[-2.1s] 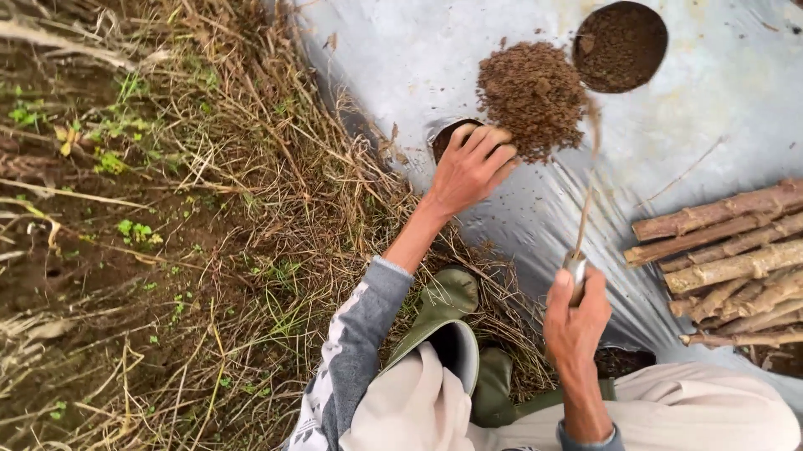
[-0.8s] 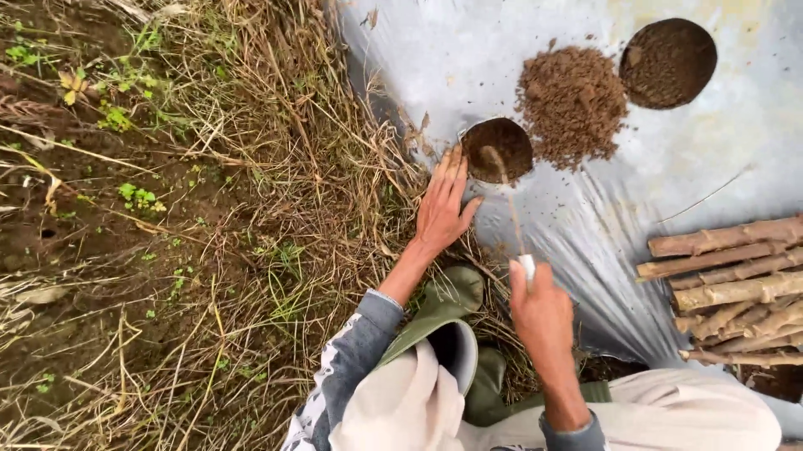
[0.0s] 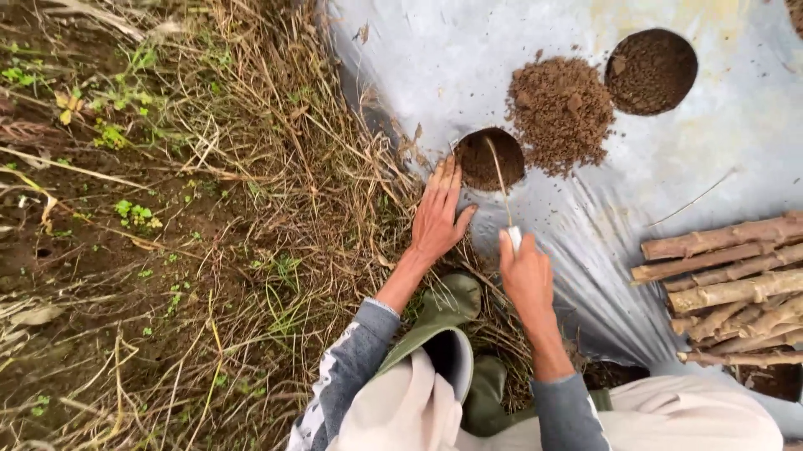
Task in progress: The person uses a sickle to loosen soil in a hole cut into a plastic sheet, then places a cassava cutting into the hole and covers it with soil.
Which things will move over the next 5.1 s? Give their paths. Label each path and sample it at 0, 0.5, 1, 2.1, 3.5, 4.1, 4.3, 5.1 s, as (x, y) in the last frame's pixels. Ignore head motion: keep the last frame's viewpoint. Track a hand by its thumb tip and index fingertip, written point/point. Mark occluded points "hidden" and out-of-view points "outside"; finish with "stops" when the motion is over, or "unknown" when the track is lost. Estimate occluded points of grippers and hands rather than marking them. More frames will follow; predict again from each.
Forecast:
sickle with wooden handle: (509, 215) (528, 229) (522, 213) (510, 231) (506, 219) (553, 231) (598, 224) (647, 217)
left hand: (475, 205)/(461, 168) (476, 205)/(462, 168) (475, 206)/(461, 169) (473, 208)/(461, 170) (475, 206)/(462, 169) (502, 183)/(504, 153) (515, 166)/(508, 146) (513, 167)/(503, 165)
right hand: (502, 234)/(514, 243) (521, 260)/(547, 275) (512, 238)/(537, 252) (502, 256)/(526, 270) (501, 246)/(512, 262) (538, 266)/(549, 282) (572, 258)/(565, 278) (613, 245)/(597, 266)

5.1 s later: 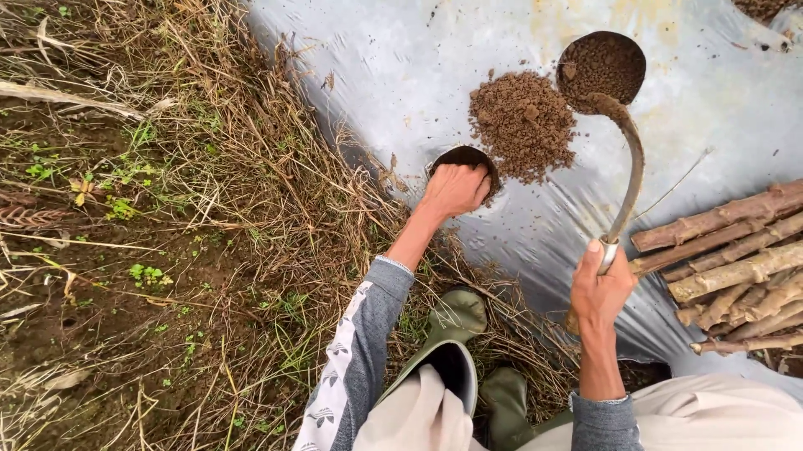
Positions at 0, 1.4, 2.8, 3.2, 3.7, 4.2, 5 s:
sickle with wooden handle: (625, 210) (595, 244) (498, 234) (510, 238) (488, 235) (507, 249) (493, 226)
left hand: (487, 180)/(478, 179) (518, 228)/(485, 154) (461, 233)/(424, 190) stops
right hand: (596, 243)/(584, 265) (576, 297)/(569, 305) (494, 257)/(508, 278) (502, 267)/(523, 284) (485, 262)/(500, 275) (508, 280)/(530, 291) (489, 246)/(508, 260)

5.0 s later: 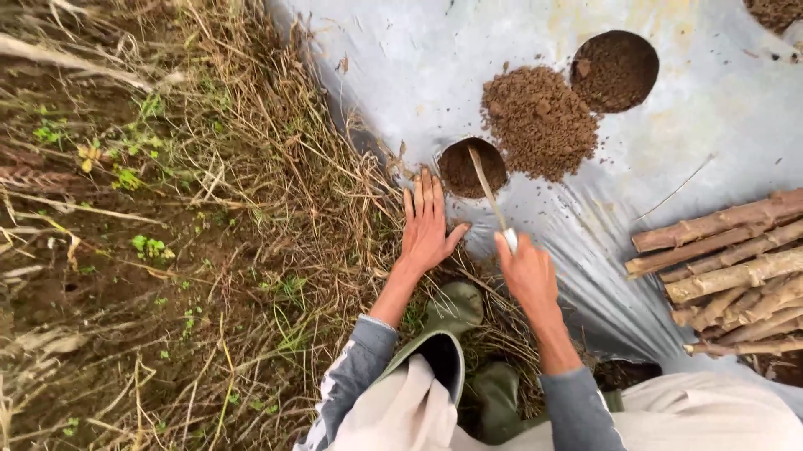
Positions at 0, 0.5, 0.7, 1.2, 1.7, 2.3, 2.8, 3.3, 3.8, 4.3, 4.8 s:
sickle with wooden handle: (501, 218) (517, 234) (512, 225) (484, 232) (493, 234) (501, 235) (485, 235) (499, 245) (504, 238) (596, 235) (602, 211)
left hand: (470, 226)/(437, 179) (473, 229)/(439, 179) (474, 227)/(441, 178) (474, 227)/(442, 180) (473, 226)/(439, 179) (473, 228)/(441, 179) (475, 230)/(441, 181) (474, 226)/(440, 179) (475, 227)/(444, 178) (523, 229)/(522, 201) (576, 224)/(577, 218)
right hand: (496, 237)/(513, 252) (513, 252)/(539, 270) (503, 242)/(528, 261) (478, 253)/(502, 268) (483, 257)/(514, 270) (498, 255)/(524, 268) (479, 253)/(501, 261) (496, 267)/(513, 279) (496, 254)/(511, 270) (577, 256)/(597, 261) (587, 239)/(606, 245)

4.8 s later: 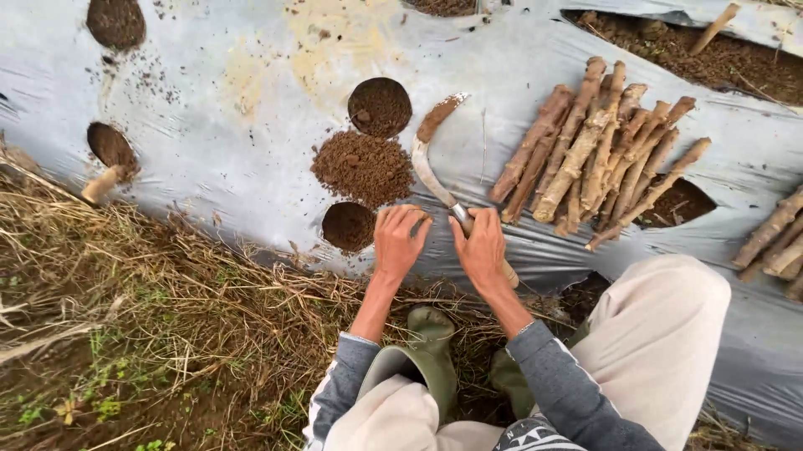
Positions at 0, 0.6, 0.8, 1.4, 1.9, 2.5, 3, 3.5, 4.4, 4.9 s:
reddish-brown cassava cutting: (531, 143) (531, 143) (523, 139) (502, 165) (442, 197) (336, 259) (325, 254) (324, 255) (334, 257) (326, 260)
left hand: (430, 219)/(426, 215) (498, 194)/(490, 175) (499, 197)/(491, 177) (473, 214)/(468, 198) (392, 227)/(396, 220) (304, 258)/(301, 250) (310, 261)/(300, 250) stops
right hand: (453, 221)/(469, 216) (515, 201)/(518, 194) (516, 202)/(516, 195) (497, 178)/(504, 182) (440, 214)/(446, 212) (333, 265)/(341, 270) (335, 262)/(338, 258) (337, 256)/(322, 242) (349, 254)/(337, 243) (341, 257)/(336, 244)

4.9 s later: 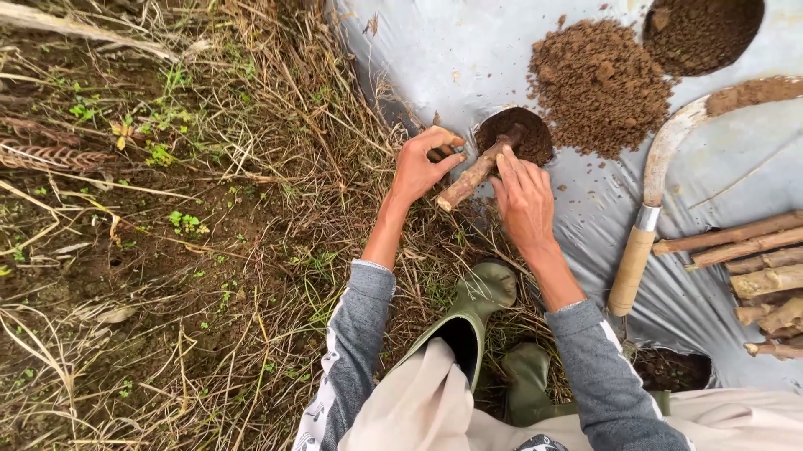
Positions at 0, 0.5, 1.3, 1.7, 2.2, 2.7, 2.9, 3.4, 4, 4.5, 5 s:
pile of loose brown soil: (600, 86) (600, 86) (600, 86) (600, 86) (620, 93) (630, 84) (622, 92) (622, 95) (622, 95) (619, 79) (614, 83)
left hand: (463, 160)/(464, 143) (569, 101)/(580, 72) (527, 142)/(544, 125) (536, 121)/(542, 110) (565, 128)/(577, 118) (588, 145)/(590, 142) (546, 141)/(548, 144) (506, 137)/(506, 141) (520, 150)/(521, 154) (637, 153)/(672, 126) (553, 139)/(557, 141)
right hand: (492, 177)/(498, 159) (589, 171)/(606, 160) (585, 172)/(604, 168) (584, 170)/(604, 165) (584, 166)/(605, 162) (587, 164)/(609, 161) (591, 159)/(610, 159) (586, 163)/(603, 161) (586, 165)/(604, 161) (600, 173)/(618, 171) (600, 176)/(616, 173)

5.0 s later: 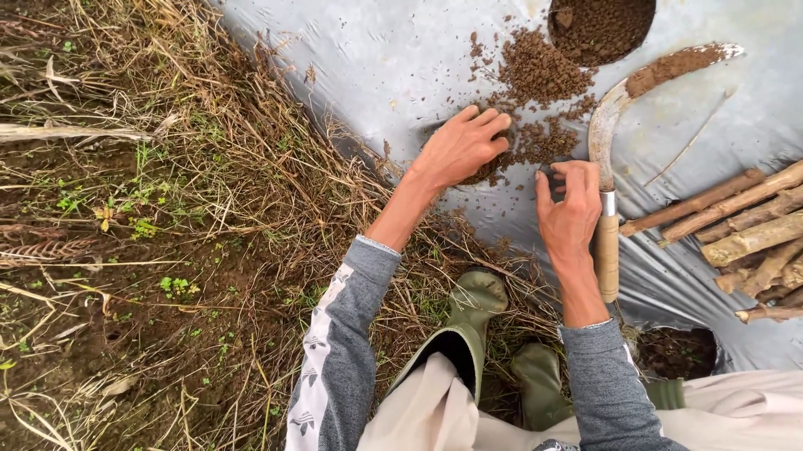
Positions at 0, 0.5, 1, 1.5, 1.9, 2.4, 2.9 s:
pile of loose brown soil: (540, 81) (539, 73) (540, 72) (540, 70) (541, 68) (542, 66) (526, 58)
left hand: (493, 145)/(497, 147) (555, 157)/(556, 159) (522, 189)/(529, 182) (486, 144)/(492, 137) (506, 156)/(506, 150) (561, 129)/(560, 124) (575, 101)/(590, 87)
right hand: (543, 173)/(555, 167) (564, 182)/(569, 178) (553, 183)/(557, 180) (553, 184)/(556, 179) (555, 181)/(561, 176) (563, 172)/(570, 171) (559, 174)/(568, 173)

